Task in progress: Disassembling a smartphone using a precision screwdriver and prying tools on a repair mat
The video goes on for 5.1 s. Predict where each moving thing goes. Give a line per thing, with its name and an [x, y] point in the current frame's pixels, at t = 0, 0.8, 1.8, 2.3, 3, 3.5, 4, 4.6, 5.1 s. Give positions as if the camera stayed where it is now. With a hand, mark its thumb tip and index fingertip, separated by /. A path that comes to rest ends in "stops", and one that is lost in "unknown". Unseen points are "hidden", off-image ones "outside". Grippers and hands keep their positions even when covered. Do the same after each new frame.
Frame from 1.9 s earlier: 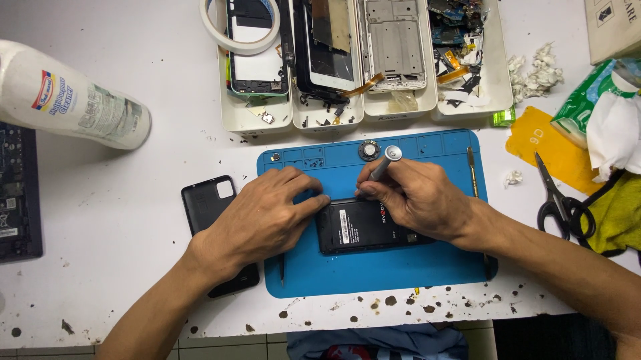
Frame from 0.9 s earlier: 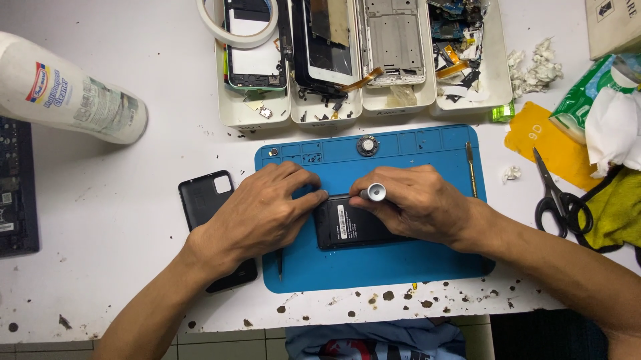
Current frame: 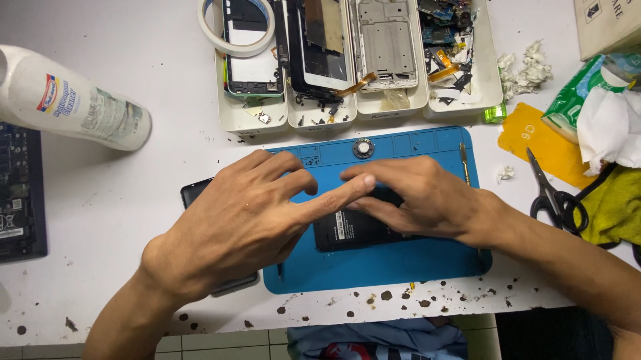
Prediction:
left hand: [294, 197]/[365, 178] [282, 200]/[364, 173] [272, 205]/[353, 168] [276, 205]/[358, 172] [277, 206]/[364, 171] [279, 208]/[364, 175] [275, 205]/[360, 172] [281, 208]/[362, 170] [280, 210]/[358, 176]
right hand: [354, 208]/[346, 175] [353, 196]/[363, 189] [350, 194]/[361, 181] [357, 189]/[368, 189] [354, 196]/[362, 187] [356, 200]/[357, 188] [352, 195]/[359, 185] [355, 199]/[354, 185] [343, 217]/[352, 145]

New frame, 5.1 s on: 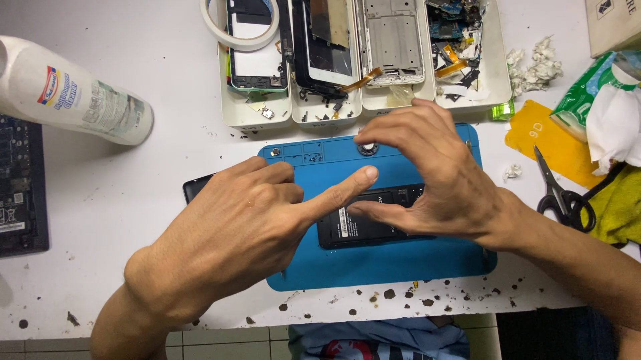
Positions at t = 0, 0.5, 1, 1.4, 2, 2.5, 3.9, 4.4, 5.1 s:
silver precision screwdriver: hidden hidden hidden hidden hidden hidden [373, 175] [388, 178] [400, 167]
left hand: [285, 207]/[365, 172] [281, 209]/[367, 171] [286, 207]/[366, 172] [285, 207]/[368, 172] [288, 206]/[367, 171] [283, 204]/[364, 168] [283, 192]/[361, 141] [338, 249]/[338, 211] [336, 247]/[337, 211]
right hand: [348, 214]/[359, 141] [353, 195]/[377, 189] [358, 212]/[365, 121] [349, 202]/[357, 176] [354, 204]/[344, 168] [356, 192]/[363, 186] [367, 197]/[361, 181] [366, 191]/[359, 181] [379, 181]/[377, 152]

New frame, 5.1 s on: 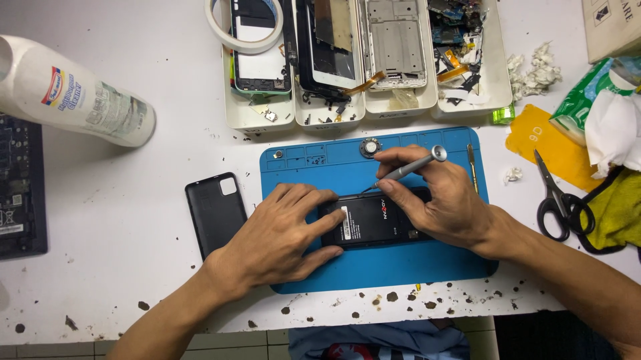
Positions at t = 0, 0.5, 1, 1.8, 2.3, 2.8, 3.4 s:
silver precision screwdriver: [404, 171] [469, 136] [479, 138] [463, 148] [461, 153] [470, 147] [444, 176]
left hand: [339, 250]/[341, 214] [322, 207]/[333, 192] [313, 194]/[331, 187] [314, 196]/[330, 188] [314, 195]/[330, 189] [313, 197]/[329, 189] [314, 193]/[323, 185]
right hand: [382, 185]/[380, 156] [436, 150]/[442, 130] [450, 148]/[458, 129] [441, 157]/[444, 136] [436, 159]/[440, 141] [444, 155]/[445, 140] [423, 195]/[422, 175]

